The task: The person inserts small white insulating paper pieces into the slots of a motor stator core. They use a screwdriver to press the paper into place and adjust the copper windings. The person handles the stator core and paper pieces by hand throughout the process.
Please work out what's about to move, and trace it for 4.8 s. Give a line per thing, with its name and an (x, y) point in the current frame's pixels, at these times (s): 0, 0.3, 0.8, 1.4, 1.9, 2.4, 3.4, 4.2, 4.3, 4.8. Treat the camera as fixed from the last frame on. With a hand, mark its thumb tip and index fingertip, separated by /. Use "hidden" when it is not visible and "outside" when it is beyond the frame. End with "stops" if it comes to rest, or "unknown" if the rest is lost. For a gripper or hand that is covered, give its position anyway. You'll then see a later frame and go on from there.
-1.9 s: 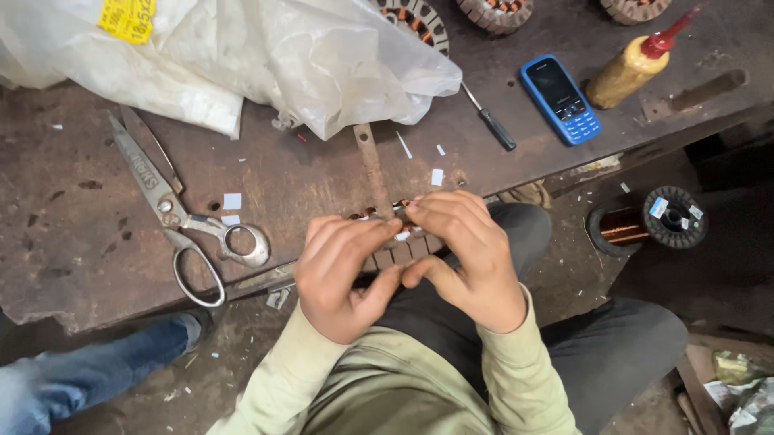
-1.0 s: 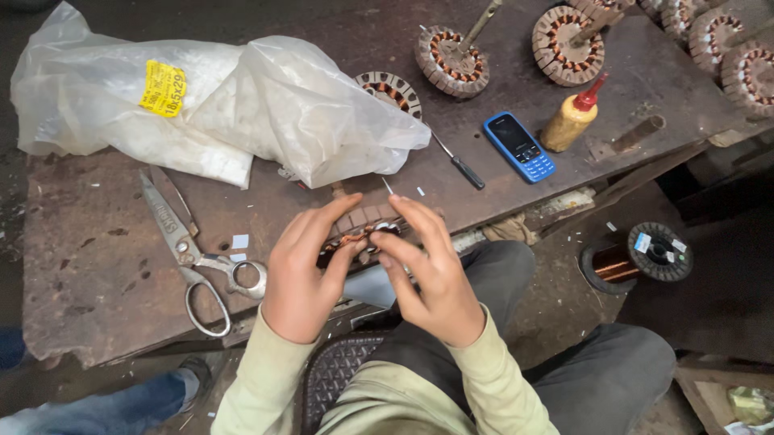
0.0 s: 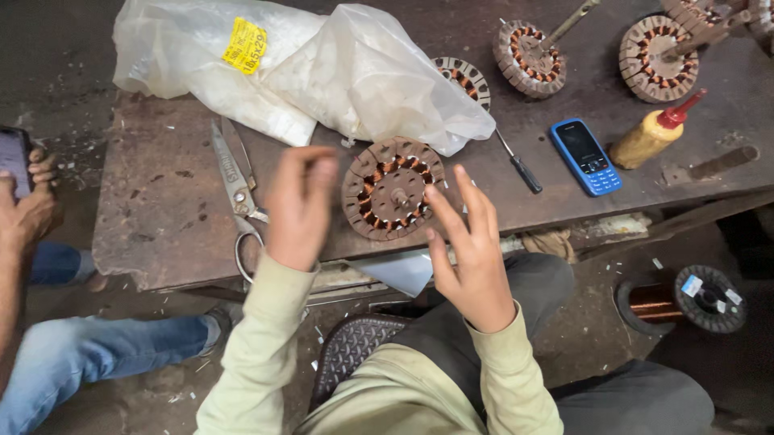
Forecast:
small white paper piece: (301, 198) (302, 198) (418, 225) hidden hidden hidden hidden hidden hidden hidden
small white paper piece: (295, 214) (295, 214) (295, 214) (295, 214) (295, 214) (296, 214) (339, 217) (486, 256) (490, 247) (497, 243)
left hand: (330, 168)/(323, 156) (295, 203)/(300, 184) (407, 230)/(407, 217) (290, 210)/(296, 200) (296, 188)/(295, 182) (288, 207)/(289, 201) (331, 212)/(331, 203) (458, 256)/(463, 244) (463, 250)/(463, 240) (468, 246)/(476, 235)
right hand: (433, 234)/(428, 190) (424, 240)/(418, 193) (422, 255)/(425, 233) (448, 230)/(446, 218) (445, 235)/(445, 226) (448, 236)/(449, 225) (451, 260)/(446, 238) (482, 261)/(479, 246) (483, 260)/(479, 246) (490, 248)/(490, 241)

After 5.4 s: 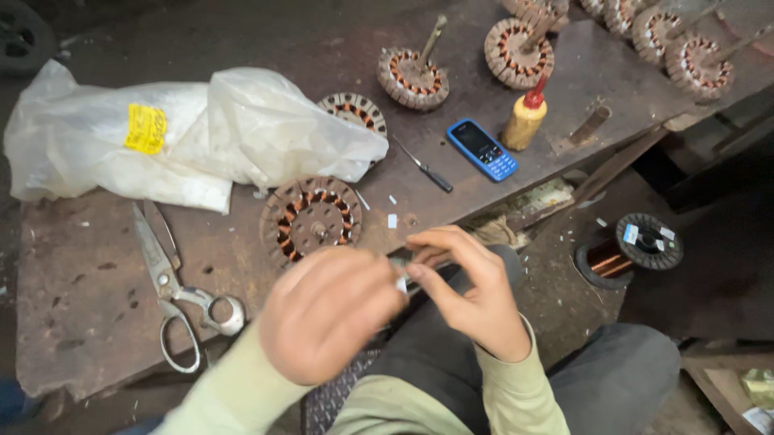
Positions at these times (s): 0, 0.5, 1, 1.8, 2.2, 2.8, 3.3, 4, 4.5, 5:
small white paper piece: (402, 283) (208, 131) hidden hidden hidden hidden hidden hidden hidden hidden
small white paper piece: hidden hidden hidden hidden hidden hidden hidden (349, 290) (369, 294) (361, 281)
left hand: (365, 261)/(367, 242) (227, 137)/(230, 120) (235, 182)/(254, 169) (274, 158)/(275, 135) (275, 157)/(270, 140) (224, 263)/(221, 264) (214, 252)/(212, 250) (341, 310)/(335, 281) (357, 305)/(361, 290) (355, 285)/(350, 272)
right hand: (416, 270)/(416, 242) (433, 254)/(430, 241) (426, 259)/(425, 250) (412, 244)/(412, 239) (411, 241)/(412, 238) (401, 256)/(401, 249) (399, 262)/(399, 253) (363, 294)/(355, 286) (375, 301)/(371, 289) (371, 296)/(363, 278)

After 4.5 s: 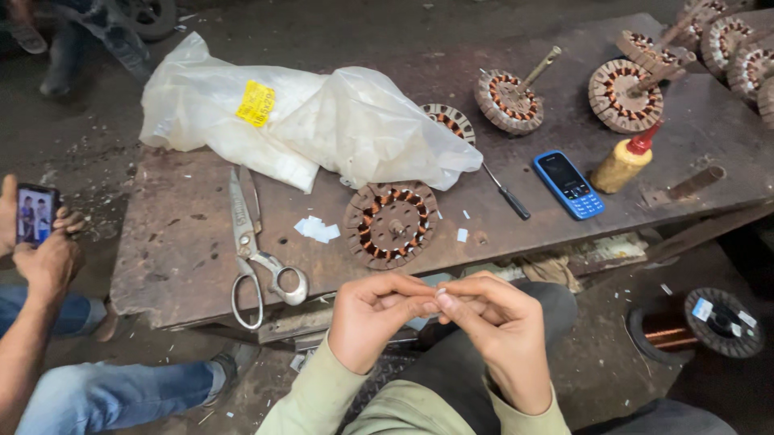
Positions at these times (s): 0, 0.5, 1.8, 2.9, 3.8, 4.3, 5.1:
copper-wound stator core with shaft: (391, 224) (391, 224) (391, 224) (395, 226) (398, 246) (401, 247) (408, 241)
small white paper piece: (440, 294) (437, 279) (443, 275) (419, 194) (406, 236) (409, 232) (409, 228)
left hand: (427, 302)/(432, 288) (431, 282)/(427, 269) (433, 288)/(436, 275) (385, 202)/(375, 187) (390, 245)/(387, 215) (396, 244)/(390, 217) (401, 237)/(393, 213)
right hand: (445, 302)/(443, 289) (443, 296)/(438, 278) (448, 281)/(451, 269) (429, 201)/(429, 189) (420, 248)/(416, 235) (421, 239)/(420, 232) (429, 251)/(415, 228)

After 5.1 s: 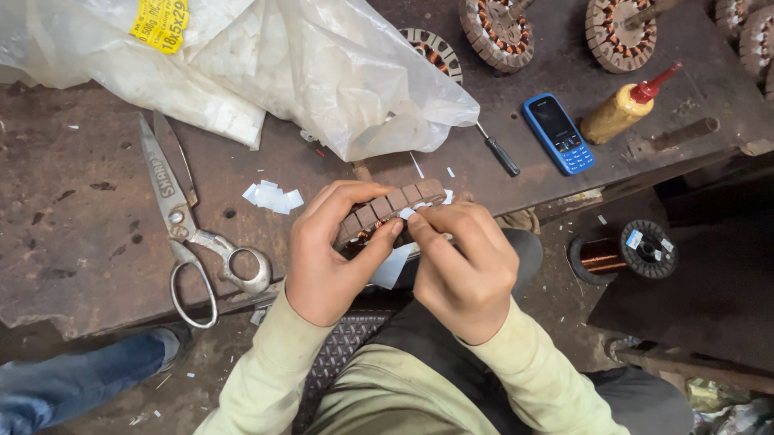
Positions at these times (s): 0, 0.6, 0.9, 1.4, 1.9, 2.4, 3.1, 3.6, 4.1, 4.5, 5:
copper-wound stator core with shaft: (387, 213) (406, 211) (364, 217) (405, 212) (402, 210) (402, 209) (400, 206) (400, 209) (405, 204) (416, 206) (421, 202)
small white paper piece: (406, 214) (426, 212) (422, 214) (415, 217) (415, 215) (414, 212) (418, 207) (418, 209) hidden hidden hidden
left hand: (395, 224)/(384, 193) (393, 230)/(386, 202) (365, 215)/(367, 195) (407, 227)/(396, 198) (406, 226)/(396, 194) (407, 223)/(399, 191) (411, 216)/(397, 184) (412, 218)/(402, 190) (413, 219)/(403, 183) (417, 224)/(412, 185) (417, 220)/(417, 180)
right hand: (430, 241)/(417, 216) (427, 268)/(432, 242) (454, 248)/(444, 229) (449, 238)/(436, 214) (436, 239)/(427, 213) (433, 234)/(422, 209) (450, 220)/(429, 199) (455, 229)/(432, 204) (441, 228)/(425, 202) (432, 218)/(436, 197) (438, 210)/(448, 195)

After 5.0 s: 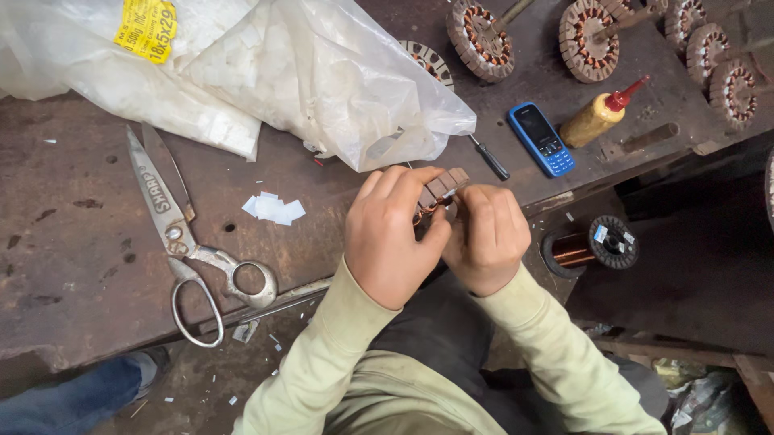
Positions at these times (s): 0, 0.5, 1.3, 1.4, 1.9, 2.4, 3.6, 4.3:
copper-wound stator core with shaft: (438, 193) (430, 201) (428, 207) (416, 219) (410, 257) (414, 243) (416, 220) (419, 212)
small white paper piece: hidden (440, 203) (435, 216) (434, 218) (419, 248) (424, 246) (428, 227) (431, 213)
left hand: (436, 211)/(437, 171) (430, 218)/(429, 178) (427, 236)/(425, 190) (432, 236)/(417, 198) (428, 280)/(406, 239) (424, 270)/(413, 228) (426, 241)/(421, 205) (428, 233)/(418, 188)
right hand: (451, 201)/(465, 185) (479, 222)/(457, 200) (463, 230)/(446, 210) (451, 225)/(453, 206) (422, 304)/(433, 227) (434, 289)/(438, 222) (415, 250)/(438, 179) (443, 226)/(452, 214)

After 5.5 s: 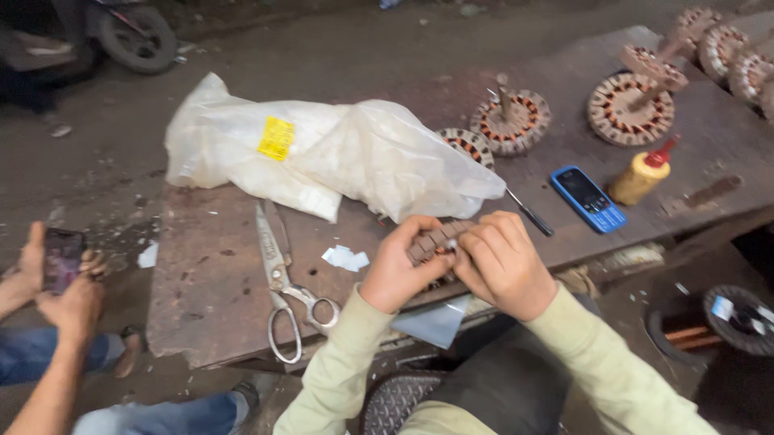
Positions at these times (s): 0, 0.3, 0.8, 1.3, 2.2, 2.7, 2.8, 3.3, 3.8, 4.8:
copper-wound stator core with shaft: (440, 245) (436, 245) (435, 242) (436, 240) (426, 252) (416, 248) (415, 249) (419, 244) (420, 244) (425, 247)
black-handled screwdriver: (527, 211) (527, 211) (527, 211) (527, 211) (545, 210) (439, 272) (437, 268) (431, 264) stops
small white paper piece: (451, 244) (445, 236) (445, 236) (447, 238) (431, 246) (414, 226) stops
left hand: (449, 260)/(441, 230) (443, 253)/(433, 224) (443, 252)/(432, 225) (443, 254)/(432, 227) (431, 263)/(416, 235) (414, 240)/(402, 219) stops
right hand: (457, 255)/(461, 239) (460, 257)/(465, 245) (461, 249)/(460, 233) (462, 251)/(465, 237) (546, 223)/(550, 226) (454, 291)/(447, 267) (452, 287)/(445, 263) (445, 290)/(438, 258) (442, 296)/(438, 255) (445, 302)/(444, 261)

